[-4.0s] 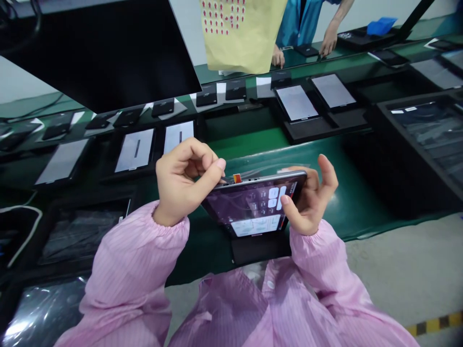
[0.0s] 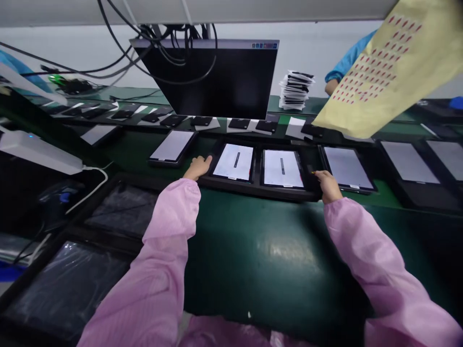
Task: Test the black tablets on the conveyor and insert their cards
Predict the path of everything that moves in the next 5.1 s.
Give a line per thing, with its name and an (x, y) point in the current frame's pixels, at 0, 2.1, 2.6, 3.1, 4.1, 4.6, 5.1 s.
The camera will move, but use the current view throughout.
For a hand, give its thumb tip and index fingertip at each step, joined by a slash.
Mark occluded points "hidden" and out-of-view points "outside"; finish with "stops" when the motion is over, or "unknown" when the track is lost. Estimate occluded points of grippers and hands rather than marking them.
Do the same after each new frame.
black tray holding two tablets: (258, 167) (82, 253) stops
black tablet with flip cover: (172, 146) (172, 146) (205, 151) (273, 281) outside (333, 332) hidden
small orange test card: hidden hidden hidden (303, 281) hidden hidden outside
left hand: (213, 163)/(207, 162) (154, 179)/(145, 176) unknown
right hand: (317, 168)/(316, 169) (199, 150)/(203, 149) (220, 148)/(223, 148) (305, 276)/(302, 275) unknown

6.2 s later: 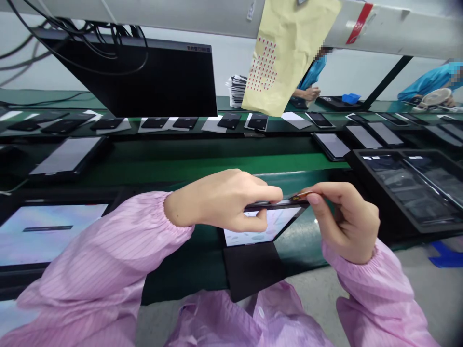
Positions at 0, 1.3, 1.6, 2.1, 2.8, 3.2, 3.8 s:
black tablet with flip cover: (262, 223) (204, 226) (216, 213) (260, 209) (274, 184) (254, 187) (243, 176)
small orange test card: (300, 197) (257, 199) (254, 199) (251, 186) stops
left hand: (260, 211)/(267, 214) (238, 199)/(235, 205) (238, 195)/(234, 204) (239, 179)/(229, 184) (230, 171)/(218, 181) (228, 171)/(217, 181) (239, 177)/(233, 180)
right hand: (307, 197)/(304, 195) (261, 198)/(263, 208) (262, 197)/(265, 211) (299, 195)/(313, 171) (277, 204)/(312, 173) (276, 199)/(310, 172) (294, 192)/(306, 178)

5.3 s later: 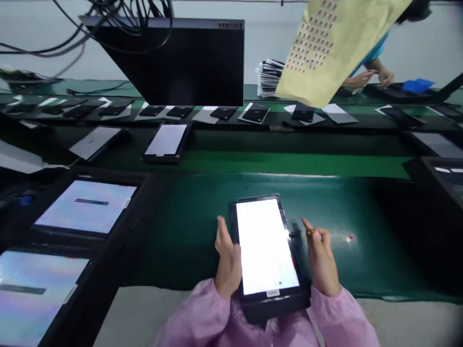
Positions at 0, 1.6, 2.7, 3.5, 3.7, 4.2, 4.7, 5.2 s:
black tablet with flip cover: (265, 246) (303, 143) stops
black tablet with flip cover: (166, 140) (228, 169) (269, 246) (272, 265) (282, 261) (290, 262) (292, 295) (266, 279)
small orange test card: (310, 232) (252, 183) (291, 227) (336, 225) (363, 224) (342, 216) (293, 221) (275, 218)
right hand: (312, 232)/(308, 236) (247, 173)/(250, 183) (294, 224)/(293, 231) unknown

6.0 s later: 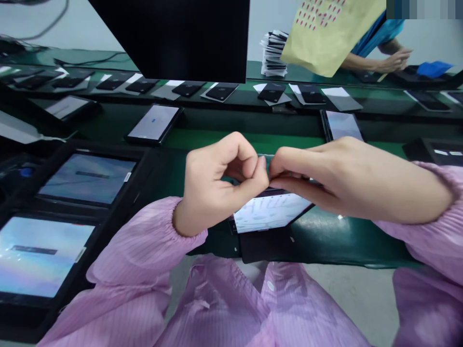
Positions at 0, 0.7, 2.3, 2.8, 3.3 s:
black tablet with flip cover: (269, 210) (267, 206) (275, 151) (285, 123) (285, 123)
black tablet with flip cover: (154, 122) (154, 122) (154, 122) (183, 117) (237, 159)
small orange test card: hidden hidden (290, 149) (280, 166) (268, 188)
left hand: (262, 163)/(245, 183) (261, 153)/(248, 173) (278, 163)/(263, 144) (174, 109)/(168, 110) (236, 192)/(232, 190)
right hand: (274, 183)/(282, 190) (265, 174)/(280, 184) (293, 141)/(293, 151) unknown

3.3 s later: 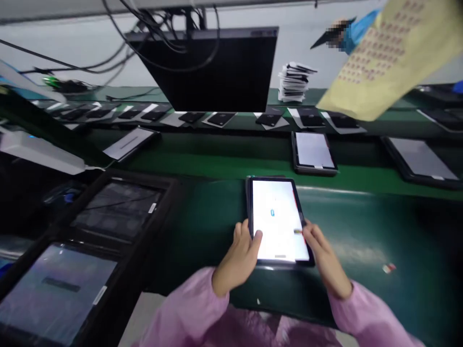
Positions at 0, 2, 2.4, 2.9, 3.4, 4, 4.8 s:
black tablet with flip cover: (278, 220) (341, 269) (344, 277) (352, 285) (377, 329) (352, 316) (342, 295)
small orange test card: (298, 231) (352, 275) (353, 300) (354, 314) outside (379, 293) (354, 275)
left hand: (263, 234)/(256, 227) (298, 246)/(299, 197) (352, 268)/(372, 273) (369, 299)/(382, 301) (405, 297)/(407, 310) (359, 287)/(362, 294) (342, 268)/(342, 276)
right hand: (303, 229)/(301, 238) (358, 277)/(350, 278) (363, 301)/(354, 308) (368, 315)/(361, 326) outside (392, 292)/(390, 298) (375, 282)/(383, 303)

